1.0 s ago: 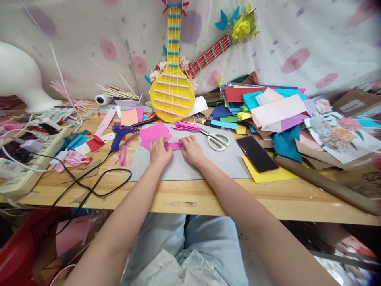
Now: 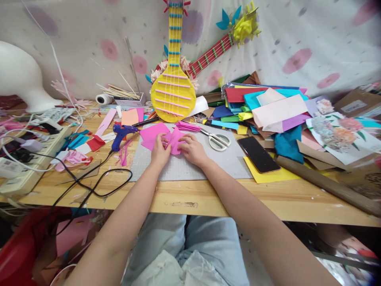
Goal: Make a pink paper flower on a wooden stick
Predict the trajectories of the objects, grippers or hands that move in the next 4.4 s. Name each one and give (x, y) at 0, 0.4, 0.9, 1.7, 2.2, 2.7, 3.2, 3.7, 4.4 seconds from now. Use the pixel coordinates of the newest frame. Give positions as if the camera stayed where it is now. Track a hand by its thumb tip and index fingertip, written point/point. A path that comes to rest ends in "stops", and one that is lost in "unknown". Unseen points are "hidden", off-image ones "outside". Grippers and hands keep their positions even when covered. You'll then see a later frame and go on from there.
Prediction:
left hand: (170, 145)/(166, 135) (168, 150)/(167, 143) (170, 152)/(170, 151) (171, 150)/(173, 150) (174, 151)/(173, 149) (174, 150)/(173, 149) (169, 151)/(171, 147) (172, 150)/(172, 143) (169, 151)/(174, 142)
right hand: (182, 149)/(176, 150) (177, 150)/(177, 149) (177, 149)/(179, 150) (177, 149)/(179, 150) (177, 150)/(179, 146) (184, 146)/(181, 143) (179, 149)/(179, 144) (189, 142)/(189, 135) (181, 153)/(176, 144)

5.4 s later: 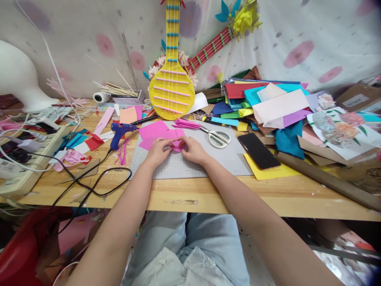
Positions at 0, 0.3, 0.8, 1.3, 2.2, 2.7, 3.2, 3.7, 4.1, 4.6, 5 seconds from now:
left hand: (171, 148)/(176, 140) (174, 146)/(177, 140) (177, 144)/(178, 137) (177, 145)/(177, 140) (178, 148)/(176, 146) (177, 149)/(175, 146) (166, 144)/(172, 140) (179, 147)/(179, 137) (170, 150)/(175, 132) (173, 148)/(173, 128) (174, 149)/(178, 133)
right hand: (184, 150)/(177, 142) (185, 147)/(179, 139) (185, 147)/(178, 138) (185, 147)/(178, 139) (183, 146)/(177, 141) (179, 148)/(177, 142) (179, 149)/(177, 141) (187, 147)/(179, 138) (191, 145)/(182, 133) (182, 147)/(177, 141) (184, 149)/(178, 139)

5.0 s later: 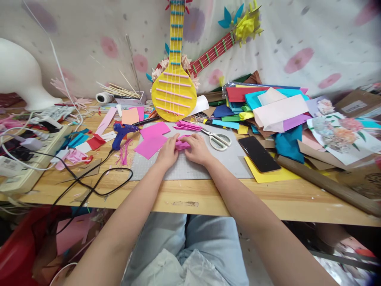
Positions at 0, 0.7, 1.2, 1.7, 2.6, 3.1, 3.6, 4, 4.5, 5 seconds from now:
left hand: (175, 151)/(179, 134) (175, 152)/(176, 133) (176, 146)/(175, 133) (177, 147)/(180, 139) (183, 148)/(183, 141) (172, 146)/(177, 136) (176, 144)/(175, 132) (176, 147)/(180, 141) (175, 147)/(178, 140) (176, 147)/(175, 139)
right hand: (186, 150)/(179, 140) (185, 147)/(183, 142) (187, 146)/(184, 142) (186, 146)/(182, 145) (187, 147)/(184, 145) (190, 147)/(184, 145) (203, 141)/(198, 134) (190, 149)/(182, 146) (188, 148)/(180, 144) (180, 148)/(180, 143)

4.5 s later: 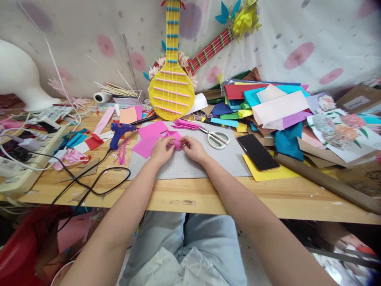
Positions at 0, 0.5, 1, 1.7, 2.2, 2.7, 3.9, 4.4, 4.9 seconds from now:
left hand: (173, 146)/(176, 139) (174, 146)/(173, 138) (173, 145)/(172, 137) (175, 146)/(174, 146) (169, 146)/(174, 145) (167, 147)/(174, 145) (171, 145)/(174, 138) (173, 144)/(173, 137) (172, 143)/(169, 135)
right hand: (186, 147)/(178, 143) (178, 147)/(177, 142) (179, 147)/(177, 142) (179, 147)/(177, 146) (178, 146)/(177, 145) (180, 148)/(177, 145) (192, 143)/(184, 139) (187, 144)/(185, 138) (186, 142)/(187, 135)

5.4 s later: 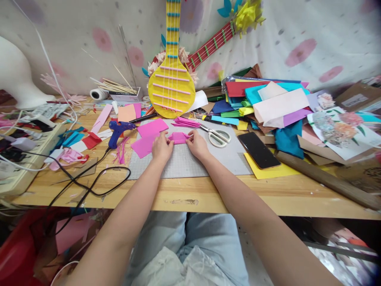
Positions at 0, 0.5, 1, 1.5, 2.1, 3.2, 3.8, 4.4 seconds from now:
pink paper piece with folded corners: (179, 138) (179, 138) (179, 138) (180, 138) (180, 139) (181, 139) (186, 142) (188, 142)
left hand: (172, 141)/(168, 133) (172, 141)/(169, 132) (172, 141)/(172, 138) (176, 141)/(175, 141) (171, 142)/(175, 142) (173, 140)/(170, 131) (183, 133)/(183, 132) (189, 134)/(188, 130)
right hand: (188, 141)/(187, 135) (188, 139)/(188, 138) (187, 139)/(187, 139) (187, 140)/(187, 139) (192, 141)/(189, 138) (196, 135)/(197, 133) (198, 135)/(200, 131) (198, 134)/(199, 130)

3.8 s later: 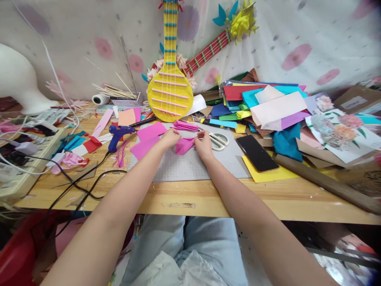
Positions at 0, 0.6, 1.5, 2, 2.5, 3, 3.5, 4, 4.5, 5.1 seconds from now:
pink paper piece with folded corners: (185, 145) (186, 146) (177, 139) (181, 144) stops
left hand: (181, 137)/(181, 136) (187, 137)/(186, 134) (183, 143)/(182, 137) (173, 147)/(177, 141) (174, 149)/(176, 141) (174, 145)/(172, 139) (174, 145)/(168, 134) (175, 145)/(172, 141) (177, 144)/(175, 145) (173, 145)/(175, 145)
right hand: (196, 138)/(198, 134) (196, 138)/(197, 134) (185, 144)/(180, 138) (194, 144)/(186, 140) (190, 147)/(184, 143) (187, 144)/(185, 139) (188, 144)/(186, 140) (188, 143)/(185, 142) (181, 144)/(185, 143) (192, 143)/(188, 142)

